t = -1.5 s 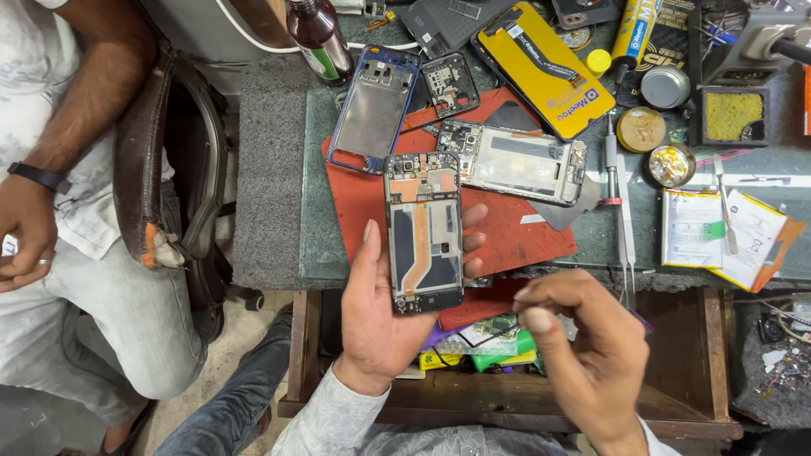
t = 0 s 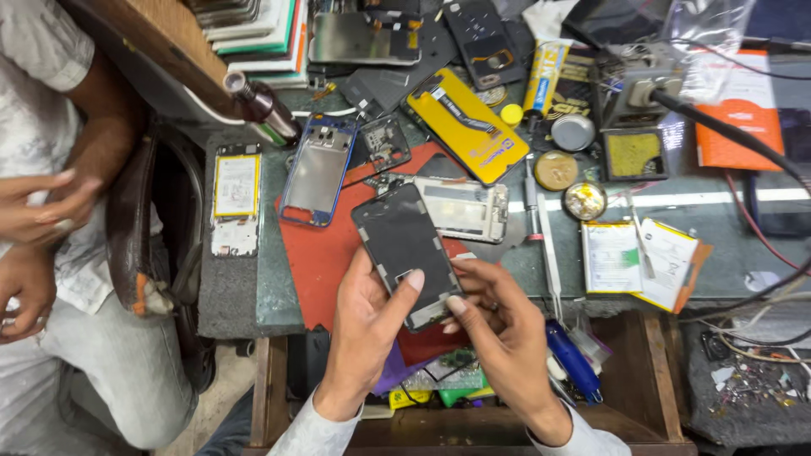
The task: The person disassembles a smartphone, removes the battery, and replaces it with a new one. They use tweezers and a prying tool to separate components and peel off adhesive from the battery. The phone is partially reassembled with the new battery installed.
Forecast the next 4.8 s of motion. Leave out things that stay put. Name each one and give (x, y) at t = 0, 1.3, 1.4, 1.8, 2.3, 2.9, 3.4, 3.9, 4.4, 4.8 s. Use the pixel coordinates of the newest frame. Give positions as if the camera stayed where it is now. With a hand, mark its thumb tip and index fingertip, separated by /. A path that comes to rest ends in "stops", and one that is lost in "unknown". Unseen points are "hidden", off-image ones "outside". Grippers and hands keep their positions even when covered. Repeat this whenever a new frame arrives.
black phone body with copper-patched inside: (407, 255) (313, 287) (316, 290) (301, 297) (302, 304) (292, 303) (292, 303) (292, 303) (305, 298) (322, 316)
silver phone frame with circuit board: (456, 209) (418, 212) (417, 213) (404, 219) (400, 236) stops
battery with green sticker: (612, 257) (612, 257) (612, 257) (612, 257) (612, 257) (612, 269) (448, 340) (438, 363) (455, 318) (355, 321)
left hand: (417, 273)/(410, 236) (323, 324)/(291, 252) (327, 335)/(288, 250) (309, 337)/(271, 258) (320, 333)/(278, 263) (400, 367)/(389, 313) (420, 349)/(435, 319) (387, 353)/(405, 333) (315, 322)/(281, 264) (273, 312)/(344, 282)
right hand: (456, 304)/(457, 265) (409, 254)/(411, 204) (408, 271)/(403, 201) (397, 263)/(387, 200) (560, 280)/(590, 266) (611, 303)/(623, 282) (455, 354)/(456, 341) (418, 387)/(429, 361) (442, 353)/(449, 321) (304, 413)/(313, 348)

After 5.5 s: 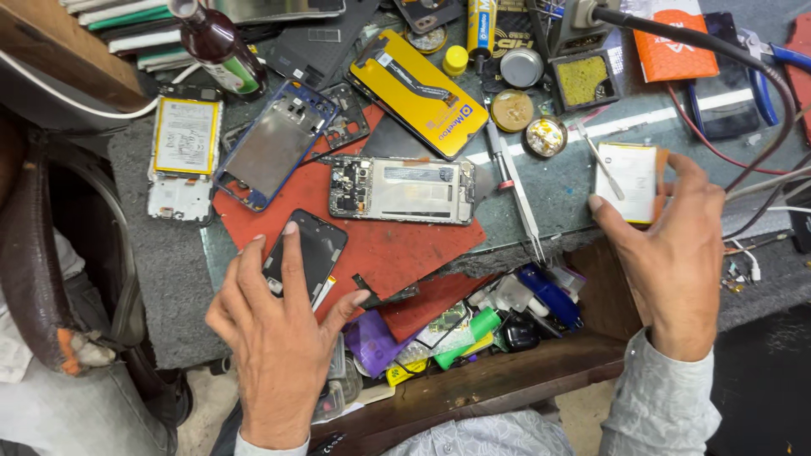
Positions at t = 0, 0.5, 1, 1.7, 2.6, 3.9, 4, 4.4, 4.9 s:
black phone body with copper-patched inside: (308, 257) (298, 271) (289, 284) stops
battery with orange pull tab: (629, 182) (709, 171) (477, 254) (432, 285) (454, 327) (551, 235) (556, 229) stops
metal tweezers: (523, 205) (523, 205) (523, 205) (523, 205) (523, 205) (599, 247) (587, 242) (574, 233) (573, 223)
left hand: (363, 289)/(288, 229) (385, 231)/(374, 146) (479, 293)/(435, 197) (421, 292)/(410, 265) (438, 359)/(417, 375) (543, 285)/(564, 253) (546, 277)/(565, 244) stops
right hand: (599, 205)/(678, 155) (712, 206)/(731, 195) (512, 281)/(523, 256) (480, 306)/(480, 289) (491, 276)/(479, 289) (622, 290)/(618, 241) (615, 290)/(607, 240) (597, 288)/(593, 234) (592, 289)/(587, 227)

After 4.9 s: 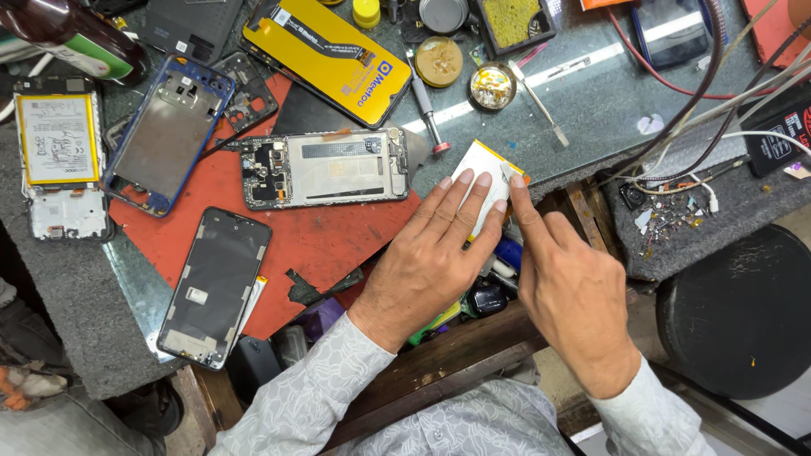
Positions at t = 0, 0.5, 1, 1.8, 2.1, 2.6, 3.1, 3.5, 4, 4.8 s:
battery with orange pull tab: (485, 184) (481, 184) (482, 187) (473, 182) (471, 186) (462, 188) (459, 197) (464, 196) stops
metal tweezers: (511, 179) (507, 170) (507, 186) (500, 179) (494, 185) hidden hidden hidden hidden hidden
left hand: (477, 240)/(494, 201) (473, 241)/(491, 201) (470, 240)/(490, 199) (460, 240)/(479, 195) (457, 244)/(473, 206) (452, 251)/(456, 223) (438, 252)/(443, 227) stops
right hand: (533, 249)/(519, 182) (522, 245)/(513, 173) (523, 252)/(509, 179) (519, 250)/(502, 180) (519, 253)/(496, 187) (513, 217)/(474, 165) (513, 239)/(467, 186) (507, 238)/(466, 179) (517, 242)/(479, 184) (509, 252)/(478, 194)

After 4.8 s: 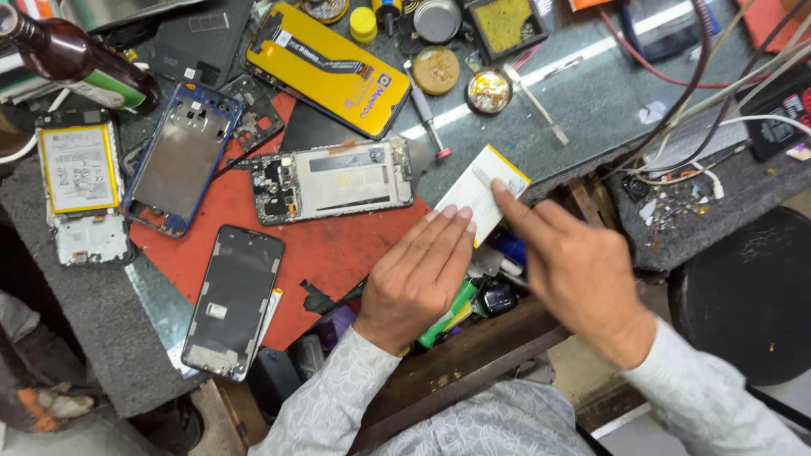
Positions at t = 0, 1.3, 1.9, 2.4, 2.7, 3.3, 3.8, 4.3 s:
battery with orange pull tab: (483, 193) (486, 205) (529, 196) (518, 177) (518, 185) stops
metal tweezers: hidden (531, 224) (599, 232) (612, 208) (583, 203) (563, 204) (567, 205) (594, 207)
left hand: (460, 248)/(466, 225) (463, 256)/(469, 233) (503, 244)/(534, 194) (552, 258)/(510, 171) (551, 244)/(510, 185) (501, 230)/(506, 177) (515, 229)/(508, 180) (515, 230)/(509, 182)
right hand: (525, 246)/(492, 191) (580, 260)/(546, 203) (608, 284)/(582, 222) (613, 258)/(598, 206) (581, 242)/(567, 195) (547, 248)/(546, 193) (551, 245)/(545, 197) (570, 258)/(570, 204)

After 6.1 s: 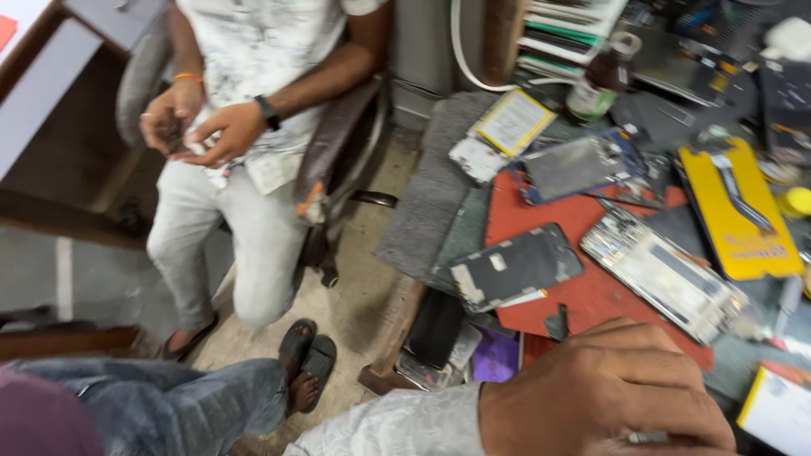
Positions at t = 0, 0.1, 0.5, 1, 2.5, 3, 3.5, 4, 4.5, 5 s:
black phone body with copper-patched inside: (516, 267) (516, 267) (516, 267) (523, 253) (522, 267) (491, 246) (502, 253) (510, 259) (464, 230) (498, 341)
battery with green sticker: (523, 298) (523, 298) (523, 298) (523, 298) (523, 298) (523, 298) (523, 298) (523, 298) (463, 244) (502, 346)
yellow-backed replacement screen: (739, 209) (739, 209) (739, 209) (739, 209) (739, 209) (739, 209) (736, 200) outside (692, 330) (648, 287)
left hand: outside (671, 453)/(686, 448) unknown

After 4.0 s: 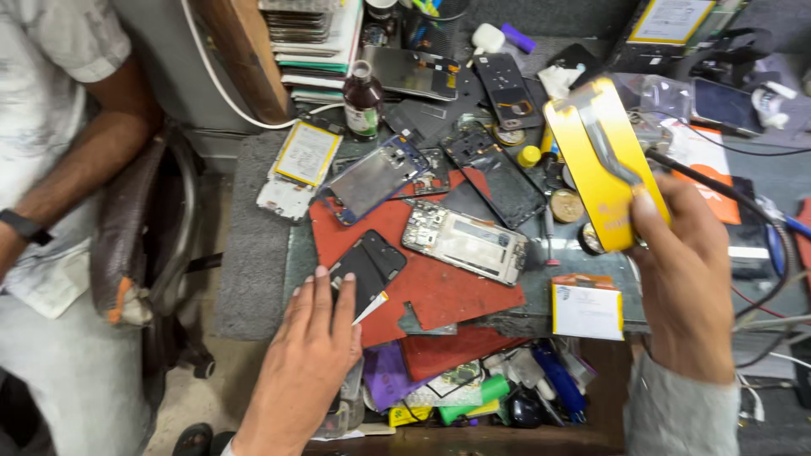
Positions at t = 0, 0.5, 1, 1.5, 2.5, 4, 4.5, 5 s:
black phone body with copper-patched inside: (360, 275) (305, 269) (381, 351) (385, 341) (381, 319) (333, 258) (350, 265) (344, 253)
silver phone frame with circuit board: (465, 242) (465, 242) (465, 242) (465, 242) (404, 226) (286, 273) (303, 291) (299, 280)
battery with green sticker: (371, 305) (307, 285) (385, 355) (391, 346) (390, 327) hidden hidden hidden
battery with orange pull tab: (587, 309) (587, 309) (587, 309) (587, 309) (587, 309) (354, 318) (382, 330) (414, 285)
yellow-backed replacement screen: (606, 162) (509, 273) (472, 252) (468, 259) (440, 287) (353, 314) (380, 329) (394, 311)
left hand: (360, 327)/(345, 275) (306, 295)/(305, 275) (375, 354)/(375, 316) (380, 344)/(372, 303) (396, 322)/(371, 280) (348, 324)/(333, 290) (382, 337)/(350, 301) (329, 309)/(329, 270)
right hand: (640, 201)/(631, 188) (555, 305)/(539, 278) (501, 266)/(528, 221) (492, 272)/(527, 224) (482, 297)/(481, 273) (499, 357)/(545, 266) (406, 334)/(410, 288) (426, 277)/(431, 264)

